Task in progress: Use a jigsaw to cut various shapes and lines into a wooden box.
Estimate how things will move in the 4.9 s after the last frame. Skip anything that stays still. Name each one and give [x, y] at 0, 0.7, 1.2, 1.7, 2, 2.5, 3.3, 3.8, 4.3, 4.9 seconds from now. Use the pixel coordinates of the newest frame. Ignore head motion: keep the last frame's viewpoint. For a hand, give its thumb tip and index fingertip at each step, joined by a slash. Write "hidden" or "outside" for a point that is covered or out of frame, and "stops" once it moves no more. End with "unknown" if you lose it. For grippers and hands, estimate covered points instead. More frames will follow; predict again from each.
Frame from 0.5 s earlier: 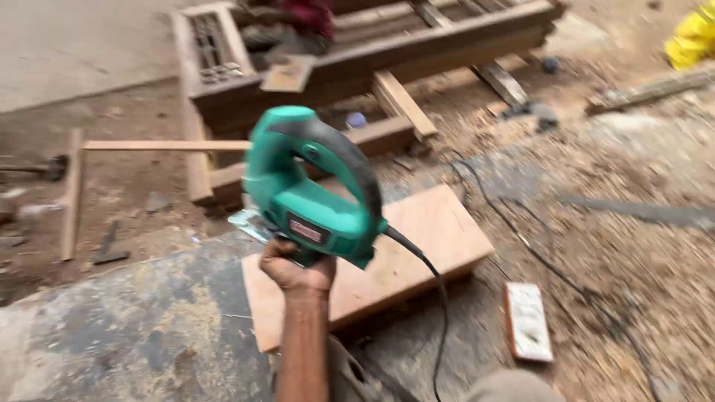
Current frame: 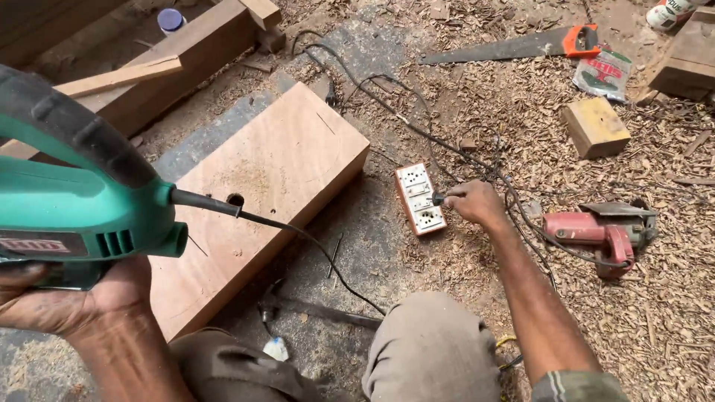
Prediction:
green jigsaw: [73, 195] [138, 171] [135, 166] [209, 162] [215, 174] [267, 169] [280, 152] [267, 154] [416, 179] [509, 195]
black power plug with cord: [440, 200] [442, 222] [445, 232] hidden hidden hidden hidden hidden hidden hidden
left hand: [42, 267]/[37, 235] [84, 236]/[72, 235] [113, 247]/[97, 245] [168, 215]/[157, 228] [174, 220]/[165, 236] [179, 212]/[169, 218] [192, 197]/[178, 212] [211, 195]/[196, 204] [269, 201]/[236, 169] [258, 186]/[244, 177]
right hand: [447, 199]/[448, 199] [455, 225]/[450, 218] [449, 229]/[448, 227] [385, 71]/[377, 65] [276, 145]/[292, 110] [312, 164]/[307, 150] [317, 154]/[316, 118] unknown

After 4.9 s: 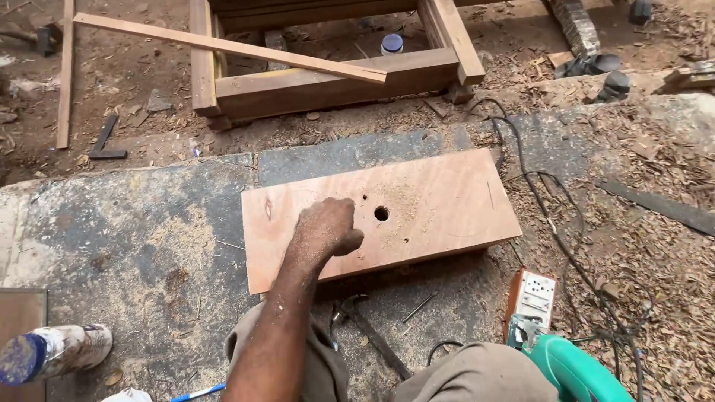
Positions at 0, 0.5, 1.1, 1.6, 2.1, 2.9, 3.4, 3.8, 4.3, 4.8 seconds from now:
green jigsaw: [564, 366] [596, 327] [653, 259] [459, 307] [439, 290] [423, 273] [438, 267] [422, 262] [422, 259] [425, 252]
plywood box: [382, 218] [385, 210] [391, 225] [371, 224] [366, 221] [347, 228] [373, 216] stops
black power plug with cord: hidden hidden [542, 318] [542, 318] [542, 318] [542, 318] [542, 318] [542, 318] [567, 339] hidden
left hand: [355, 233]/[347, 217] [447, 207]/[423, 178] [411, 230]/[393, 244] [387, 231]/[371, 211] [372, 217]/[365, 199] [333, 200]/[319, 209] [424, 287]/[423, 297] [471, 282]/[442, 296] [462, 271]/[454, 293] [464, 254]/[462, 276]

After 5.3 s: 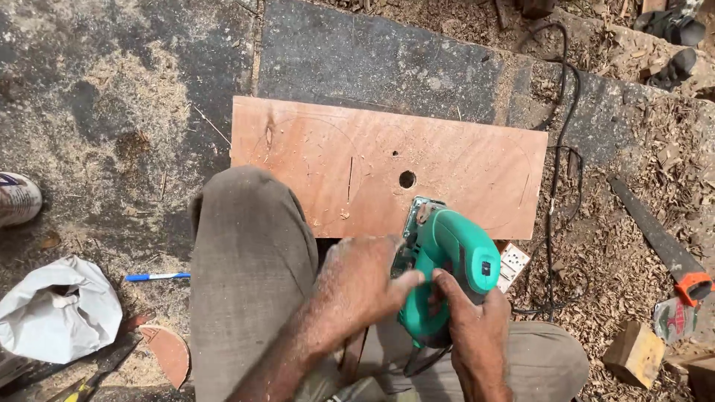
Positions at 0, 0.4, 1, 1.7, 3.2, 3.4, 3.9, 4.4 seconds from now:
green jigsaw: [447, 268] [462, 270] [488, 261] [485, 244] [497, 235] [500, 222] [487, 196] [481, 166]
plywood box: [388, 173] [369, 167] [358, 157] [363, 158] [363, 149] [367, 151] [378, 154] [380, 137]
left hand: [423, 273]/[397, 239] [403, 139]/[366, 103] [399, 134]/[362, 102] [396, 132]/[358, 103] [397, 127]/[360, 102] [398, 128]/[360, 100] [399, 139]/[363, 103] [365, 168]/[330, 143]
right hand: [441, 272]/[443, 270] [460, 280]/[472, 268] [492, 294]/[505, 275] [489, 281]/[499, 268] [557, 268]/[529, 230] [565, 257]/[522, 212] [547, 222]/[515, 180] [529, 190]/[514, 159]

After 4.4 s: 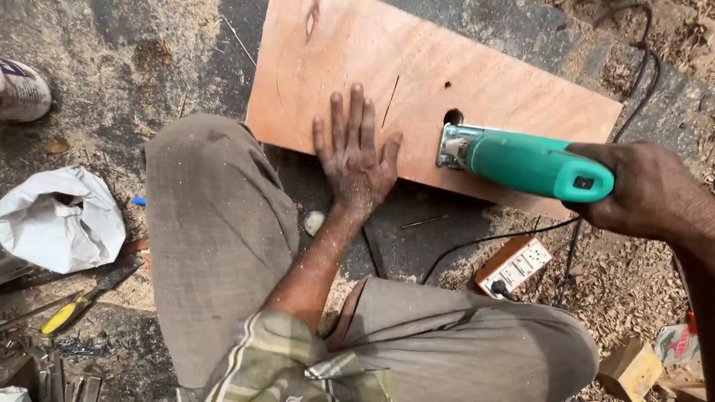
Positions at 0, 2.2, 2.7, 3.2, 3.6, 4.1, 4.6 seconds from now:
green jigsaw: [525, 164] [569, 163] [564, 147] [568, 132] [596, 170] outside outside
plywood box: [425, 100] [485, 92] [485, 92] [485, 92] [485, 92] [485, 92] [473, 36]
claw hammer: [373, 251] [102, 73] [69, 95] stops
thin metal drill bit: [425, 221] [425, 221] [445, 231] [282, 185] [113, 136] [96, 149] [96, 149]
left hand: [396, 134]/[365, 97] [109, 103]/[96, 101] [428, 246]/[421, 207] [409, 232]/[402, 217] [122, 169]/[112, 175] [234, 103]/[196, 68] [411, 76]/[365, 15]
right hand: [574, 202]/[565, 164] [595, 174]/[610, 126] [547, 163]/[567, 116] [558, 156]/[577, 108] [552, 168]/[566, 121] [500, 166]/[541, 150] [584, 119]/[641, 85]

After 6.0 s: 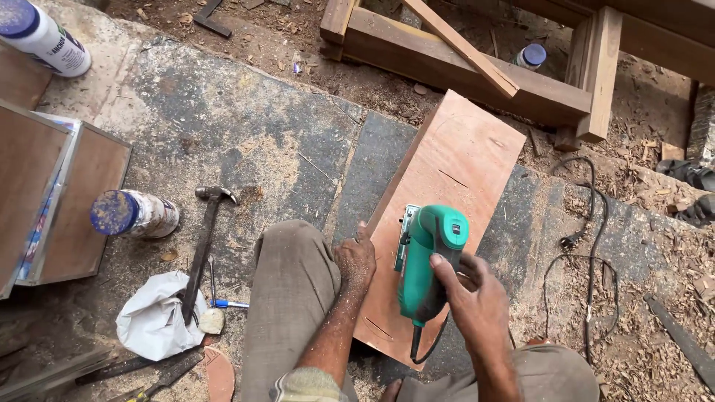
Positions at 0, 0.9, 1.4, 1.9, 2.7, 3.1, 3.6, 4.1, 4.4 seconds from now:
green jigsaw: [430, 259] hidden hidden [458, 279] [435, 219] [431, 203] [421, 198] [403, 179] [403, 165]
plywood box: [438, 223] [419, 187] [420, 189] [415, 191] [393, 195] [392, 197] [396, 200] [402, 202] [409, 192]
left hand: [362, 225]/[355, 249] [354, 247]/[351, 247] [352, 266]/[347, 254] [347, 254]/[344, 260] [340, 242]/[342, 255] [343, 242]/[347, 257] [346, 242]/[350, 256] [346, 233]/[349, 244] [352, 235]/[349, 236]

